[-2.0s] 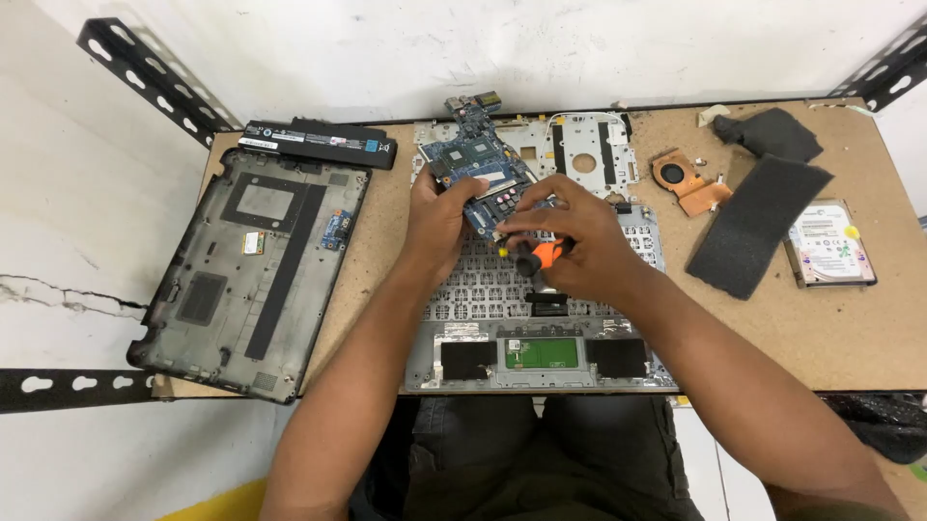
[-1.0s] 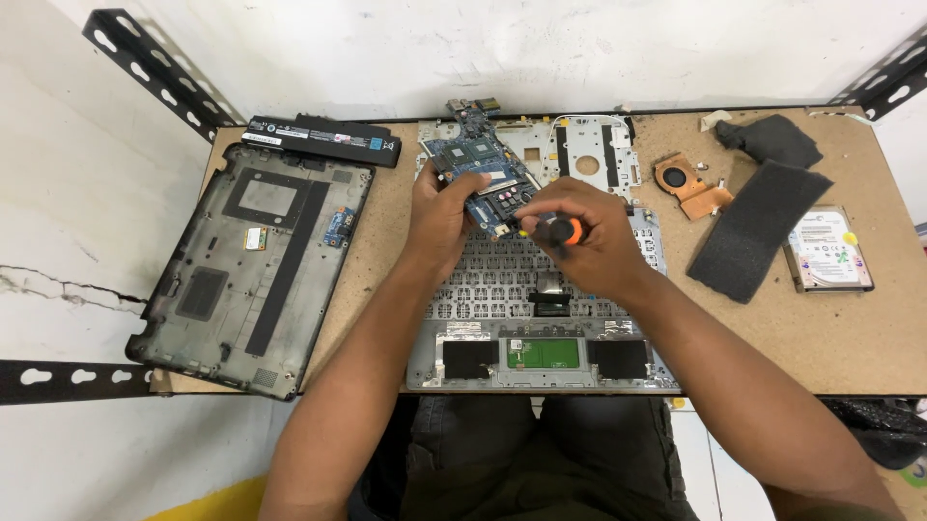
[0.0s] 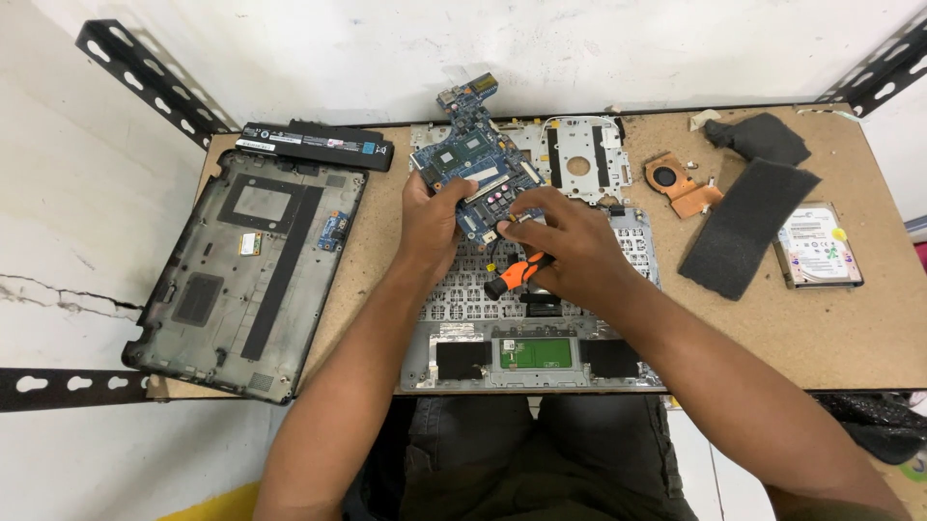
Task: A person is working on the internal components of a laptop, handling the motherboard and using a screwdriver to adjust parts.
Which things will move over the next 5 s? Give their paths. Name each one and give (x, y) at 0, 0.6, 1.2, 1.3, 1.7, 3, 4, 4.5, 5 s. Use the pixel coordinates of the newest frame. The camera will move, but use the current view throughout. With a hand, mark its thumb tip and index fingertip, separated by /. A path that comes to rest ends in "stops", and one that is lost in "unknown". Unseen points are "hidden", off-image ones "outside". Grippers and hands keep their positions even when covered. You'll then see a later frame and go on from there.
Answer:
orange and black screwdriver: (519, 272) (562, 234) (584, 191) (590, 192) (589, 190) (601, 190) (602, 188) (607, 187) (612, 184)
left hand: (475, 185)/(463, 161) (472, 176)/(451, 147) (480, 174)/(457, 151) (481, 173)/(455, 151) (481, 176)/(456, 153) (483, 180)/(465, 149) (495, 189)/(480, 152) stops
right hand: (525, 234)/(508, 237) (535, 201)/(527, 186) (541, 208)/(550, 159) (548, 207)/(550, 156) (553, 207)/(549, 155) (550, 197)/(558, 141) (556, 195)/(552, 150) stops

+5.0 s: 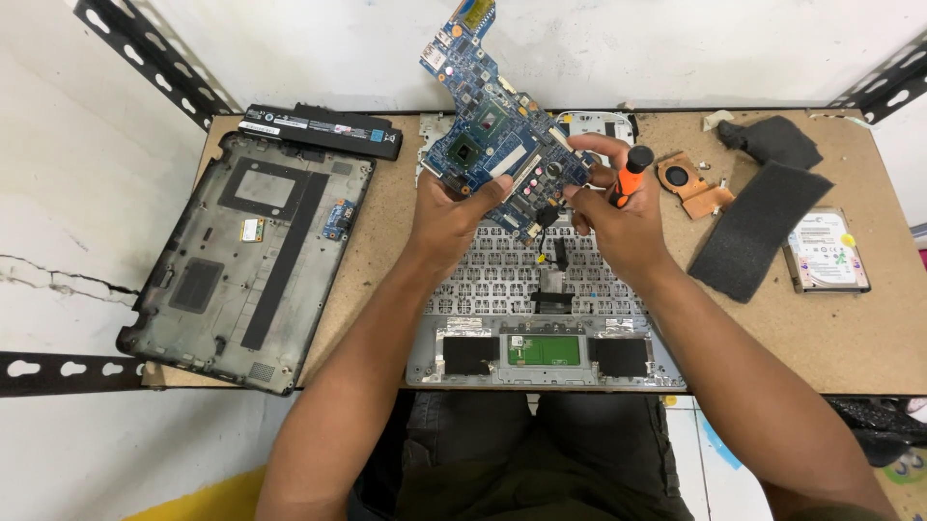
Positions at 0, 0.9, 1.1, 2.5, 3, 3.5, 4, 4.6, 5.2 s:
blue laptop motherboard: (497, 137) (496, 140) (499, 139) (502, 146) (500, 147) (504, 148) (511, 147) (522, 144) (523, 141)
orange and black screwdriver: (629, 181) (630, 182) (630, 181) (621, 180) (618, 184) (620, 184) (626, 179) (637, 174) (647, 169)
left hand: (507, 182)/(495, 141) (510, 188)/(496, 146) (503, 192)/(491, 153) (520, 191)/(510, 158) (492, 170)/(463, 141) (473, 154)/(483, 154) (479, 171)/(485, 157) (500, 214)/(498, 166) (504, 212)/(501, 164)
right hand: (573, 191)/(573, 142) (573, 191)/(574, 144) (572, 190)/(577, 144) (572, 191)/(579, 147) (569, 193)/(576, 149) (573, 189)/(580, 138) (583, 187)/(587, 138) (591, 182)/(601, 130) (596, 177)/(611, 126)

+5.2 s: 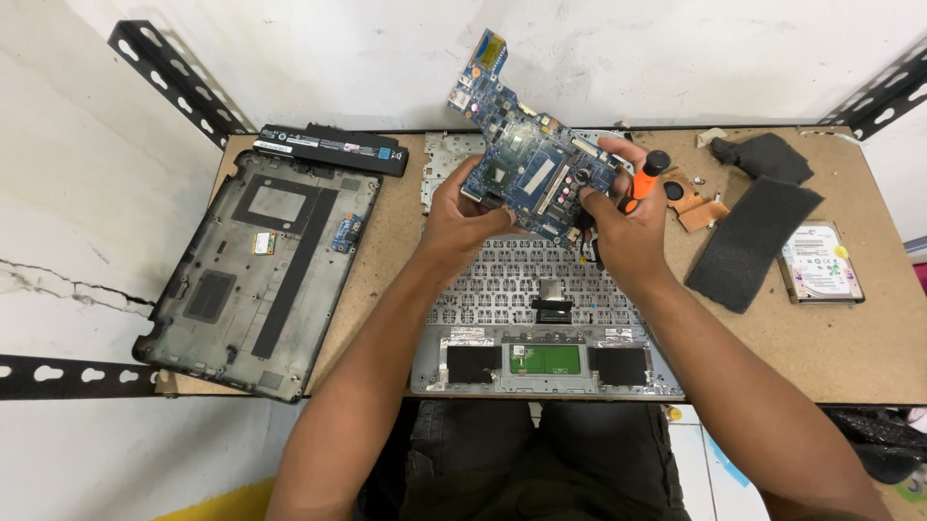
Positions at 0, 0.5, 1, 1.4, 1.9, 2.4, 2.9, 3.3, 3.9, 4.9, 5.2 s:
orange and black screwdriver: (643, 185) (641, 189) (639, 190) (641, 187) (629, 185) (621, 193) (623, 190) (621, 191) (624, 193) (634, 190) (635, 190)
right hand: (594, 193)/(608, 145) (585, 191)/(607, 146) (593, 189)/(609, 156) (581, 190)/(610, 143) (581, 198)/(599, 143) (571, 203)/(589, 140) (569, 205)/(589, 140) (571, 205)/(588, 143) (573, 193)/(589, 137) (586, 183)/(588, 156) (586, 184)/(587, 169)

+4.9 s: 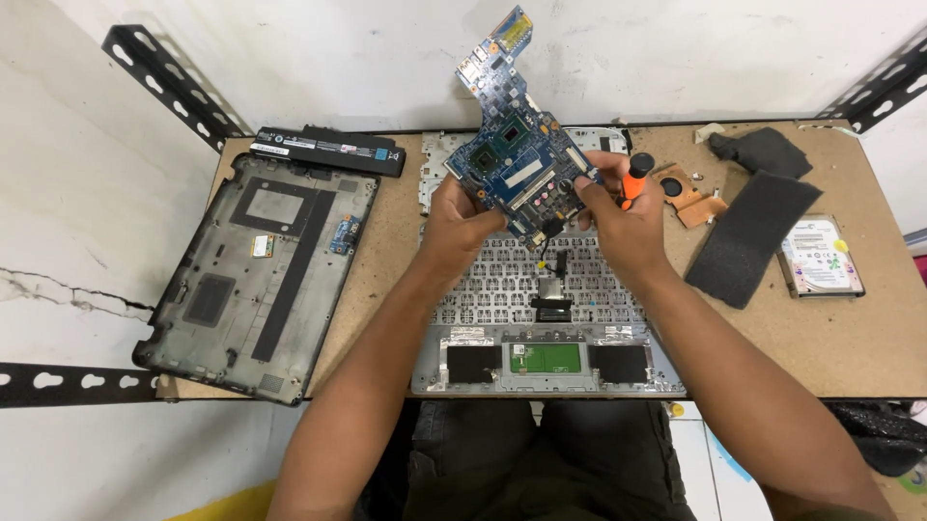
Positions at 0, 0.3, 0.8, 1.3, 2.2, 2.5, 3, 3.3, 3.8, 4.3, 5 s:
blue laptop motherboard: (514, 151) (523, 155) (524, 156) (521, 165) (530, 185) (536, 199) (538, 205) stops
orange and black screwdriver: (632, 187) (633, 186) (636, 181) (636, 186) (633, 187) (637, 175) (639, 180) (641, 181) (658, 170) (659, 169) (669, 164)
left hand: (508, 222)/(503, 170) (512, 223)/(506, 177) (503, 226)/(501, 180) (496, 230)/(505, 181) (511, 208)/(511, 180) (511, 211)/(518, 181) (509, 216)/(519, 184) (508, 218)/(518, 187) (508, 216)/(519, 183) (507, 217)/(521, 189) (510, 215)/(522, 195)
right hand: (583, 181)/(585, 153) (584, 181)/(584, 167) (581, 182)/(582, 172) (590, 174)/(581, 175) (585, 184)/(580, 174) (578, 186)/(586, 182) (575, 192)/(587, 197) (575, 191)/(585, 193) (593, 172)/(599, 171) (592, 168)/(620, 178) (608, 158)/(631, 174)

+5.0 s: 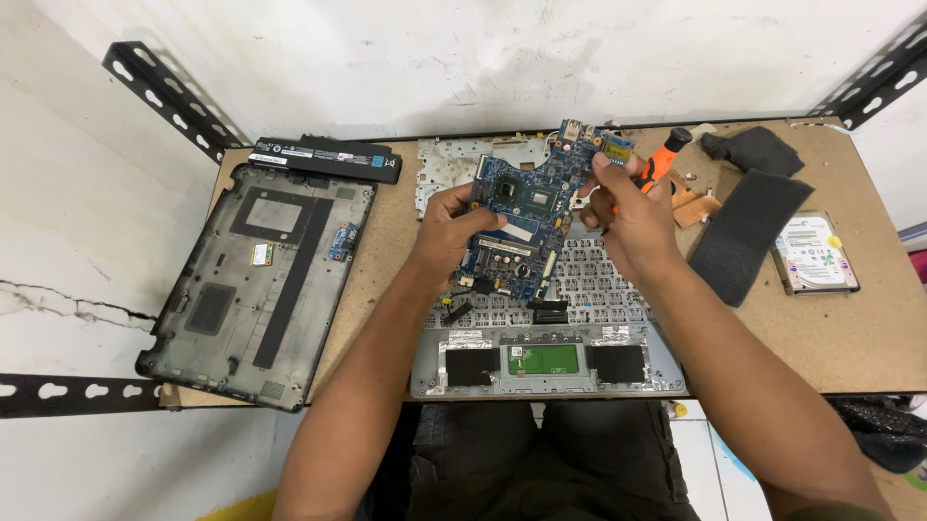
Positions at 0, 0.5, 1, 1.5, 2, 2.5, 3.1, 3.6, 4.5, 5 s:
blue laptop motherboard: (529, 210) (527, 211) (526, 210) (526, 213) (531, 257) (530, 255) (534, 253) (538, 243) (536, 225) (543, 179)
orange and black screwdriver: (658, 165) (660, 165) (656, 164) (660, 154) (633, 166) (637, 160) (636, 161) (643, 157) (652, 153) (685, 149)
left hand: (503, 218)/(515, 198) (507, 219)/(514, 209) (504, 220)/(504, 217) (503, 221)/(505, 216) (508, 250)/(517, 237) (505, 247)/(516, 233) (513, 245)/(523, 232) (497, 208)/(505, 203) (482, 190)/(510, 186) (378, 153)/(453, 162)
right hand: (598, 161)/(621, 176) (594, 167)/(619, 171) (588, 165)/(610, 171) (606, 149)/(606, 160) (577, 216)/(570, 198) (580, 208)/(577, 186) (578, 205)/(571, 185) (583, 192)/(577, 173) (584, 181)/(580, 164) (616, 155)/(617, 148)

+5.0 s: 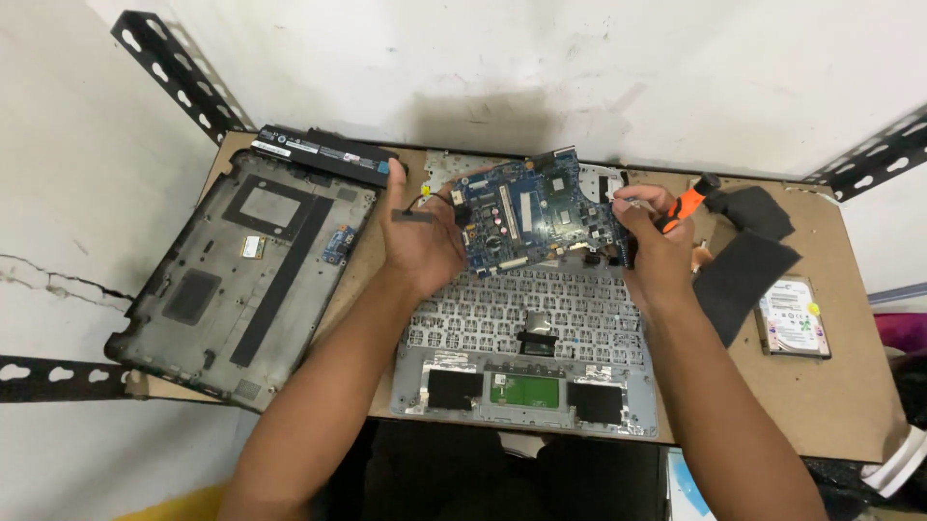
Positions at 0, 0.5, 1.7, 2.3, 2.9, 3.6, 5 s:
blue laptop motherboard: (545, 214) (531, 205) (533, 227) (535, 233) (534, 232) (539, 240) (547, 250)
orange and black screwdriver: (685, 207) (674, 214) (647, 252) (600, 255) (621, 240) (686, 218) (626, 250)
left hand: (384, 169)/(456, 182) (489, 211)/(492, 199) (490, 223)/(490, 202) (509, 225)/(506, 213) (504, 217)/(502, 213) (509, 226)/(504, 221) (533, 239)/(492, 246)
right hand: (619, 202)/(620, 196) (606, 203)/(614, 196) (609, 210)/(609, 198) (555, 232)/(575, 224) (593, 208)/(585, 212) (652, 183)/(630, 185) (582, 215)/(593, 246)

